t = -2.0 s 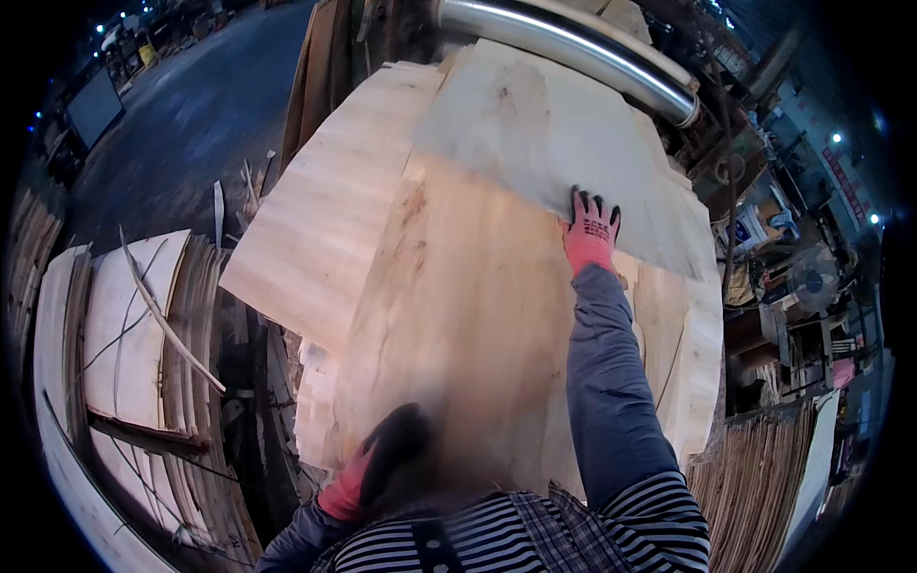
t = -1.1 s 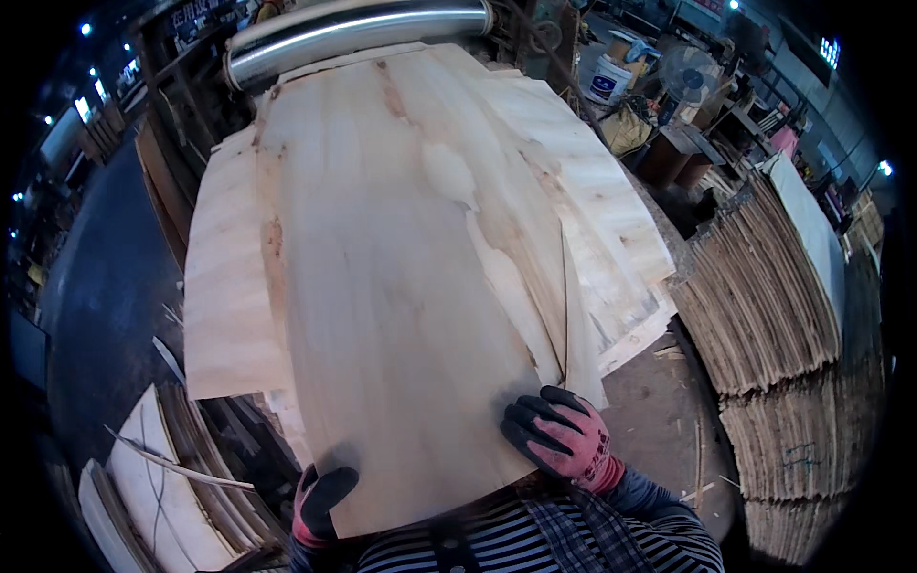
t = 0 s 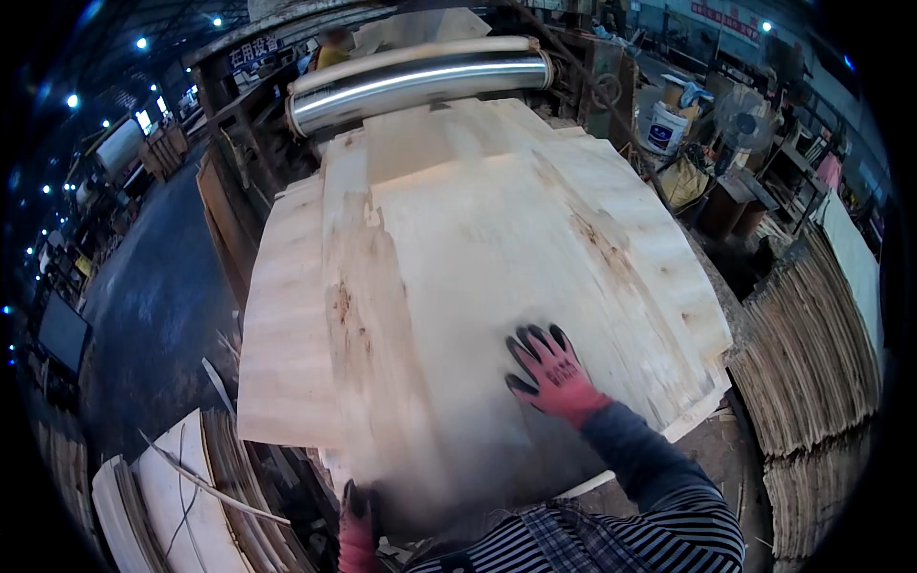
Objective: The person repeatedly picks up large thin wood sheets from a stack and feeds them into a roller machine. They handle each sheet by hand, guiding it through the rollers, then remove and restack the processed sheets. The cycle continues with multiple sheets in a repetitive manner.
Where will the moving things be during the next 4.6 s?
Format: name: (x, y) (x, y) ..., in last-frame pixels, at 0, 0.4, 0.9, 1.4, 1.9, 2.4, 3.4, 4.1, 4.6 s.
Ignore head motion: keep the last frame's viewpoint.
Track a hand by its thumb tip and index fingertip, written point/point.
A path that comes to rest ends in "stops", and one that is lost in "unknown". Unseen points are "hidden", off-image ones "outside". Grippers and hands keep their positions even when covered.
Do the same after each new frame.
pale veneer sheet with brown side patches: (466, 308) (486, 338) (473, 271) (429, 175) (392, 161) hidden hidden hidden hidden
pale veneer sheet with a rough brown mark: hidden hidden hidden (464, 352) (457, 330) (444, 352) (426, 221) hidden hidden
whitish veneer sheet with a brown knot: hidden hidden hidden hidden hidden hidden (471, 400) (458, 299) (417, 359)
left hand: (372, 499)/(349, 482) (377, 525)/(355, 472) (344, 485)/(333, 451) (385, 505)/(353, 479) (405, 505)/(369, 477) (364, 496)/(382, 463) (389, 475)/(359, 443) (438, 485)/(445, 465) (364, 520)/(374, 500)
right hand: (515, 381)/(515, 341) (565, 505)/(567, 461) (581, 425)/(573, 388) (468, 281)/(469, 245) (559, 482)/(559, 436) (571, 494)/(561, 438) (479, 333)/(470, 291) (585, 455)/(571, 407) (589, 499)/(575, 477)

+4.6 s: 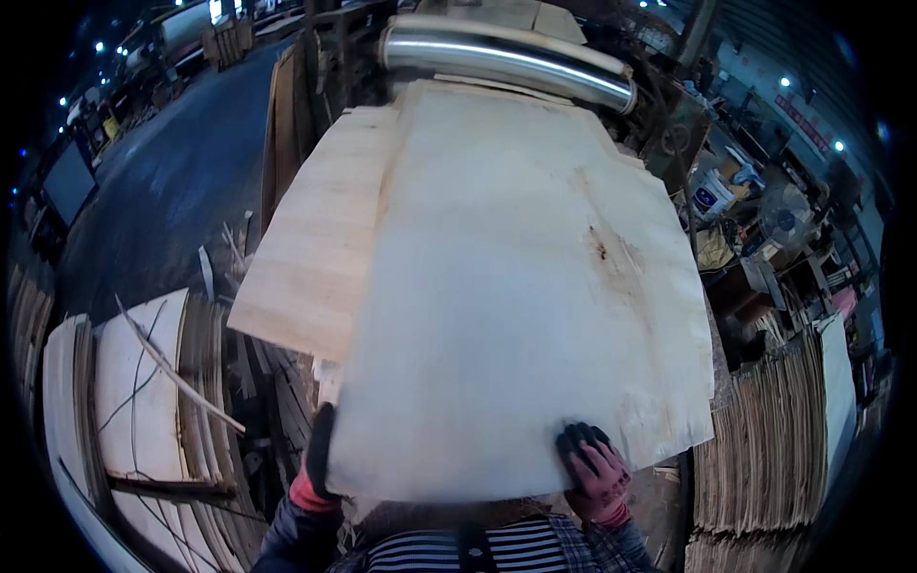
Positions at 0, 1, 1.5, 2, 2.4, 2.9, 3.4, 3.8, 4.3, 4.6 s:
whitish veneer sheet with a brown knot: (502, 279) (513, 105) hidden hidden hidden hidden hidden hidden hidden hidden
streaked veneer sheet with an oval knot: hidden (537, 245) (462, 338) (490, 190) (507, 128) (461, 117) hidden hidden hidden hidden
veneer sheet with two reddish knots: hidden hidden hidden (492, 411) (492, 411) (521, 295) (491, 285) (522, 161) (501, 123) hidden
veneer sheet with a long red streak: hidden hidden hidden hidden hidden hidden hidden (508, 337) (507, 299) (505, 304)
left hand: (357, 437)/(371, 419) (401, 448)/(383, 404) (473, 525)/(474, 451) (393, 443)/(372, 414) (394, 448)/(375, 416) (473, 495)/(442, 413) (360, 433)/(350, 372) (393, 439)/(369, 407) (396, 446)/(373, 409) (477, 487)/(438, 418)
right hand: (574, 480)/(573, 451) (518, 436)/(521, 378) (605, 481)/(621, 459) (553, 354)/(551, 316) (502, 258)/(517, 222) (561, 466)/(568, 430) (537, 469)/(537, 428) (523, 259)/(522, 227) (533, 411)/(550, 364) (554, 470)/(573, 429)

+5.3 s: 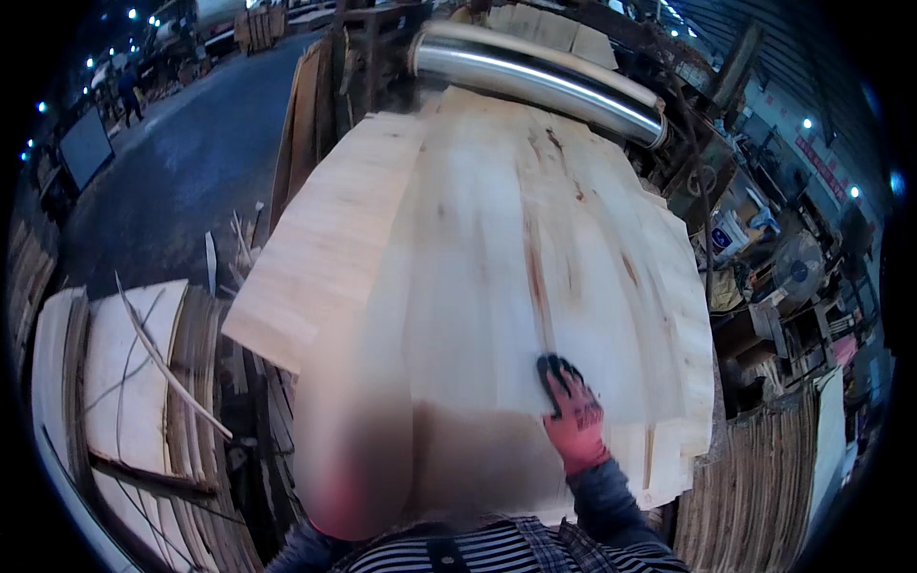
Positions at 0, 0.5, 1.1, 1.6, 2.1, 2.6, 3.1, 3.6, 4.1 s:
veneer sheet with a long red streak: (523, 258) (507, 162) (507, 162) hidden hidden hidden hidden hidden hidden
veneer sheet with several brown streaks: (502, 458) (502, 458) (567, 343) (539, 286) (547, 191) hidden hidden hidden hidden
left hand: (376, 454)/(354, 420) (395, 478)/(371, 438) (499, 516)/(475, 439) (306, 430)/(300, 395) (285, 553)/(272, 537) outside unknown
right hand: (546, 414)/(547, 374) (502, 413)/(520, 361) (597, 504)/(611, 475) (529, 449)/(534, 419) (500, 279)/(511, 247) (340, 560)/(304, 530) outside outside outside

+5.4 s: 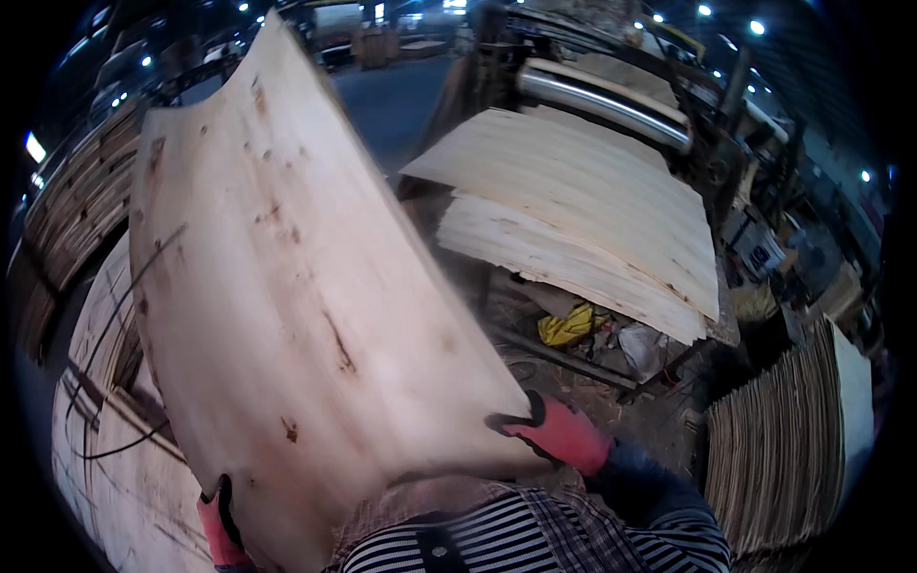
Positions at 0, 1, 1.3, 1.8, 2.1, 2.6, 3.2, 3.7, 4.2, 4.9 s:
thin bundle of knotty veneer sheets: (294, 308) (584, 214) (586, 191) (588, 193) (591, 193) (585, 198) stops
left hand: (223, 480)/(224, 475) (468, 215)/(460, 220) (498, 188)/(484, 188) (492, 194)/(480, 189) (489, 194)/(479, 186) (469, 205)/(463, 195) (405, 377)/(387, 378) outside outside unknown
right hand: (502, 426)/(512, 404) (682, 341)/(689, 342) (678, 258)/(698, 249) (594, 300)/(598, 280) (596, 287)/(603, 263) (595, 299)/(605, 276) (504, 307)/(496, 265) (356, 506)/(321, 481) outside unknown

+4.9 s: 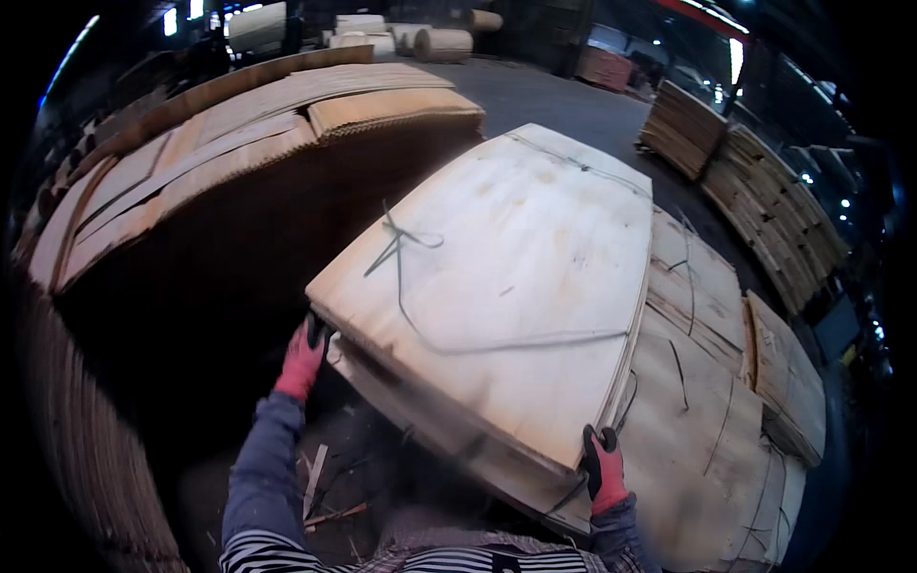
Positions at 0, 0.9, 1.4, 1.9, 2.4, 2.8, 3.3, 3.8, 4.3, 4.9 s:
thick bundle of whitish veneer sheets: (502, 279) (540, 279) (496, 388) (475, 433) (467, 518) (467, 518) (448, 496) (490, 371) (513, 361) (574, 456)
green knotted tie strap: (430, 337) (430, 337) (430, 337) (311, 528) outside outside hidden hidden hidden hidden
left hand: (322, 338)/(305, 321) (357, 288)/(340, 292) (254, 421)/(246, 417) (310, 526)/(328, 516) outside outside (231, 464)/(219, 440) (335, 518)/(329, 490) (324, 353)/(339, 368) (293, 408)/(326, 413)
right hand: (587, 433)/(598, 426) (630, 445)/(636, 452) outside outside outside outside (548, 566)/(601, 560) (568, 538)/(567, 533) (574, 524)/(572, 523) outside

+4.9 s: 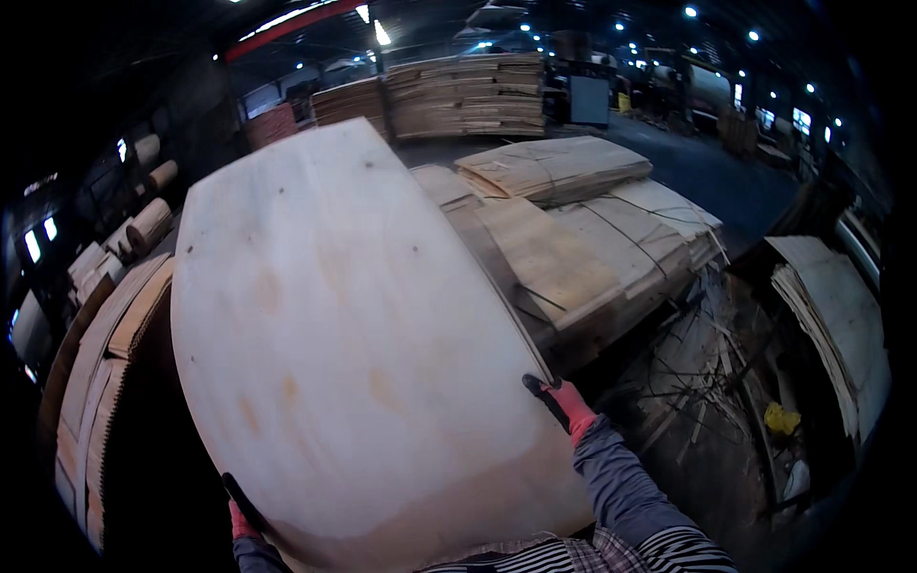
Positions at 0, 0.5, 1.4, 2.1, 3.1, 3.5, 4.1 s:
thick bundle of whitish veneer sheets: (351, 344) (682, 252) (867, 260) (844, 291) (828, 268) stops
whitish veneer sheet with yellowed edges: hidden hidden hidden (843, 298) (842, 269) (852, 254) (862, 248)
left hand: (226, 480)/(252, 477) (448, 348)/(452, 347) (798, 233)/(797, 243) (799, 284)/(797, 263) (824, 239)/(824, 246) (791, 283)/(790, 273) (789, 278)/(789, 273)
right hand: (535, 383)/(536, 384) (766, 382)/(763, 384) (867, 382)/(858, 393) (829, 368)/(843, 365) (842, 336)/(850, 326) (864, 296)/(867, 283) (832, 303)/(837, 294)

